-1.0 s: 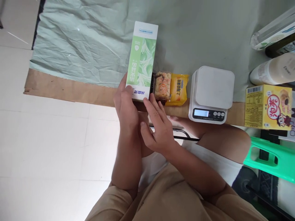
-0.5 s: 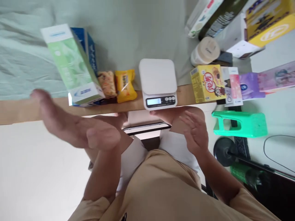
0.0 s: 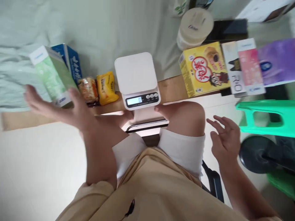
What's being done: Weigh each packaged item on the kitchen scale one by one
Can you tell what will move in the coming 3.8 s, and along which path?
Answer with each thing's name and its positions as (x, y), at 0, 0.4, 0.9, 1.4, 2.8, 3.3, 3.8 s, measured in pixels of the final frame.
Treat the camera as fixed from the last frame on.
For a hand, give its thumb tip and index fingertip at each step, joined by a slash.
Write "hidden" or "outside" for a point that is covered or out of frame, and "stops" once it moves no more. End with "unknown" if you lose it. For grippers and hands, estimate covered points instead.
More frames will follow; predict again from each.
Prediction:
pink and white toothpaste box: (250, 67) (250, 67) (250, 67) (250, 67) (256, 66) (281, 67) (144, 52)
left hand: (72, 87)/(25, 88) (68, 98)/(39, 102) (74, 103)/(44, 105) unknown
right hand: (208, 132)/(219, 120) (193, 137)/(200, 126) (192, 136)/(201, 129) (200, 132)/(205, 121) (266, 98)/(264, 93) unknown

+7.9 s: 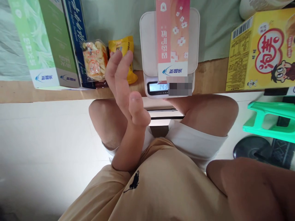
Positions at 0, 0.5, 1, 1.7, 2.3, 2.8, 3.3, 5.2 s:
pink and white toothpaste box: (173, 34) (173, 34) (173, 13) hidden outside outside (4, 20) hidden
left hand: (130, 98)/(127, 57) (133, 92)/(132, 54) (162, 108)/(157, 59) unknown

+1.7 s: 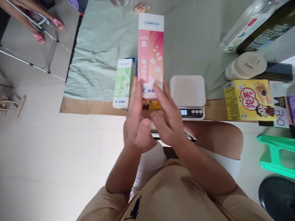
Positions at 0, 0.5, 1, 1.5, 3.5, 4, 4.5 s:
pink and white toothpaste box: (151, 56) (113, 79) (116, 79) (120, 77) hidden hidden (133, 75)
silver and black R&O toothpaste box: (280, 106) hidden hidden hidden outside outside (220, 83)
right hand: (151, 114)/(150, 84) (123, 115)/(117, 95) (131, 116)/(125, 97) (134, 109)/(134, 98) unknown

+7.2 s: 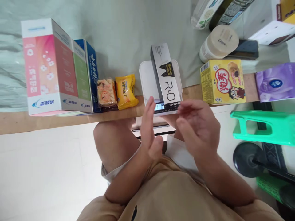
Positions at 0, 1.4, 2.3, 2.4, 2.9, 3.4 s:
silver and black R&O toothpaste box: (165, 75) outside outside outside (8, 64) (18, 60)

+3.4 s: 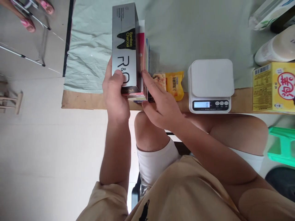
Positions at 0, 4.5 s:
left hand: (116, 68)/(124, 62) outside/(283, 111)
right hand: (146, 102)/(137, 73) (286, 127)/(289, 121)

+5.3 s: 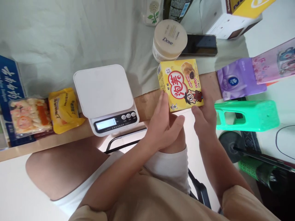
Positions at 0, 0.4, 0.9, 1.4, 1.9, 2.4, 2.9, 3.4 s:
yellow puff snack box: (181, 85) (176, 95) (89, 84) (96, 83) stops
left hand: (182, 117)/(169, 90) (178, 154)/(154, 103) unknown
right hand: (191, 108)/(202, 88) (187, 130)/(206, 103) (110, 122)/(119, 88) (140, 126)/(141, 99) unknown

